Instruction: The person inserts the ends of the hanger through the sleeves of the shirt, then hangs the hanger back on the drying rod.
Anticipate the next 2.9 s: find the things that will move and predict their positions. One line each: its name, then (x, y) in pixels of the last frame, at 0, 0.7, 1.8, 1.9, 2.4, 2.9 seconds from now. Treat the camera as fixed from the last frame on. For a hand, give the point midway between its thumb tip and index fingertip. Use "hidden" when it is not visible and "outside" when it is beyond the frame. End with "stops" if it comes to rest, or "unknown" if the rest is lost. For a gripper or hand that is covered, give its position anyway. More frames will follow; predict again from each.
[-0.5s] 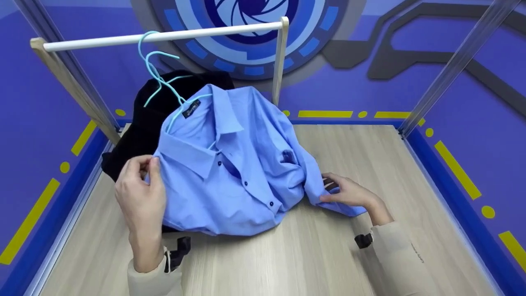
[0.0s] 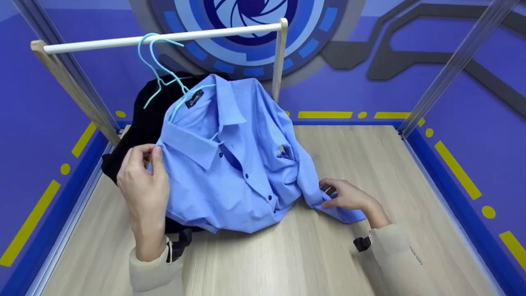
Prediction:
turquoise clothes hanger: (186, 92) (190, 84) (206, 78) (209, 79) stops
left hand: (161, 151) (164, 140) (177, 125) stops
right hand: (321, 200) (316, 200) (306, 204) (306, 204) (295, 201) (287, 198)

